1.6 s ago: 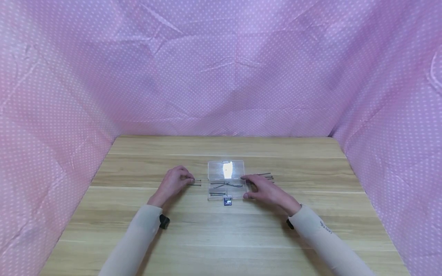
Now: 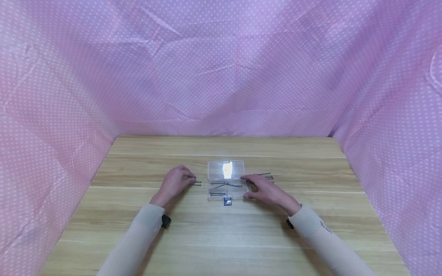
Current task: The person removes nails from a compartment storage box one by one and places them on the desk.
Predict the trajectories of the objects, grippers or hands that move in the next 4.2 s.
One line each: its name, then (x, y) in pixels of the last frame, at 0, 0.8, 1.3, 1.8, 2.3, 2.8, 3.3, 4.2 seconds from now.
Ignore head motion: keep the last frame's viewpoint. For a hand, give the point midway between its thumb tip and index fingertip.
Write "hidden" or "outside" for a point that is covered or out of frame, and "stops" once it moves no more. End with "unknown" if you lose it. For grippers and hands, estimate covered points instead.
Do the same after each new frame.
left hand: (192, 181) (213, 179) (223, 183) (230, 185) (232, 187) stops

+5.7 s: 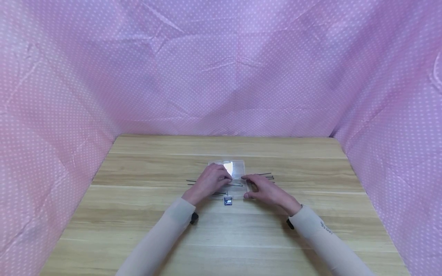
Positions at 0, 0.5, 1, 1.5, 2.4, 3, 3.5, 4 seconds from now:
dark metal nail: (227, 179) (224, 178) (219, 177) (209, 173) (193, 174) (190, 181) (186, 184) (185, 185)
left hand: (230, 182) (228, 182) (223, 180) (213, 176) (196, 179) (193, 185) (189, 188) (187, 190)

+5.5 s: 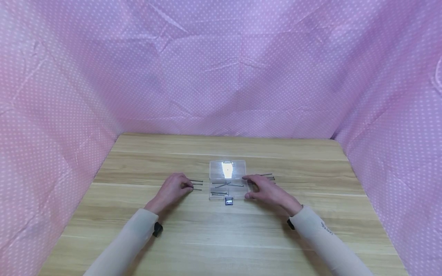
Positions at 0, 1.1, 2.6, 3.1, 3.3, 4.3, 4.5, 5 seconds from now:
left hand: (190, 191) (209, 184) (220, 184) stops

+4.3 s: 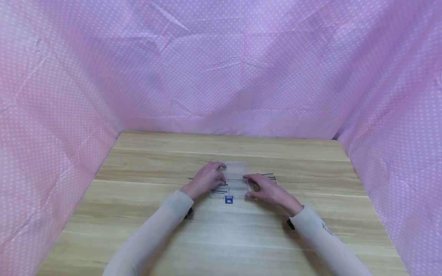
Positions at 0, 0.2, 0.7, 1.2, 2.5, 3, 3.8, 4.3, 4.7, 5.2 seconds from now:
dark metal nail: (222, 183) (222, 183) (222, 181) (221, 178) (214, 174) (206, 174) (196, 177) (193, 182) (192, 185) (192, 189)
left hand: (223, 185) (223, 184) (222, 184) (222, 182) (215, 177) (208, 177) (198, 182) (195, 187) (194, 190) (194, 193)

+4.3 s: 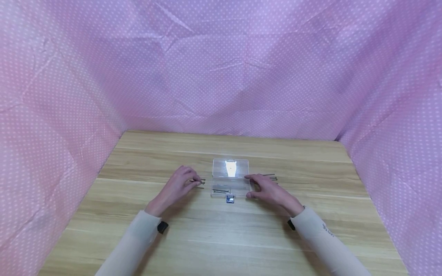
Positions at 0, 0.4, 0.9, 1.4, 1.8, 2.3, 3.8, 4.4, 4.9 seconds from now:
dark metal nail: (195, 181) (194, 184) (194, 188) (195, 189) (195, 190) (196, 190) hidden hidden hidden
left hand: (197, 186) (196, 189) (196, 192) (197, 193) (197, 194) (197, 195) (215, 186) stops

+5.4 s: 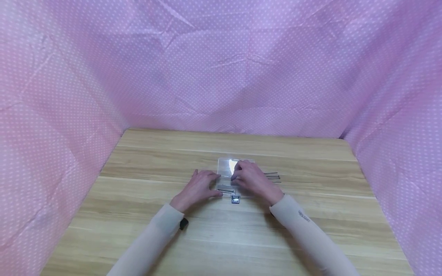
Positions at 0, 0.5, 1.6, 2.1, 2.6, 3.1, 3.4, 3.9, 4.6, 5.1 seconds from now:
dark metal nail: hidden hidden (229, 184) (230, 184) (231, 178) (240, 177) (244, 177) (250, 177) (259, 177) (265, 180)
right hand: (231, 184) (230, 186) (226, 185) (226, 184) (228, 180) (235, 180) (239, 180) (247, 179) (256, 179) (263, 182)

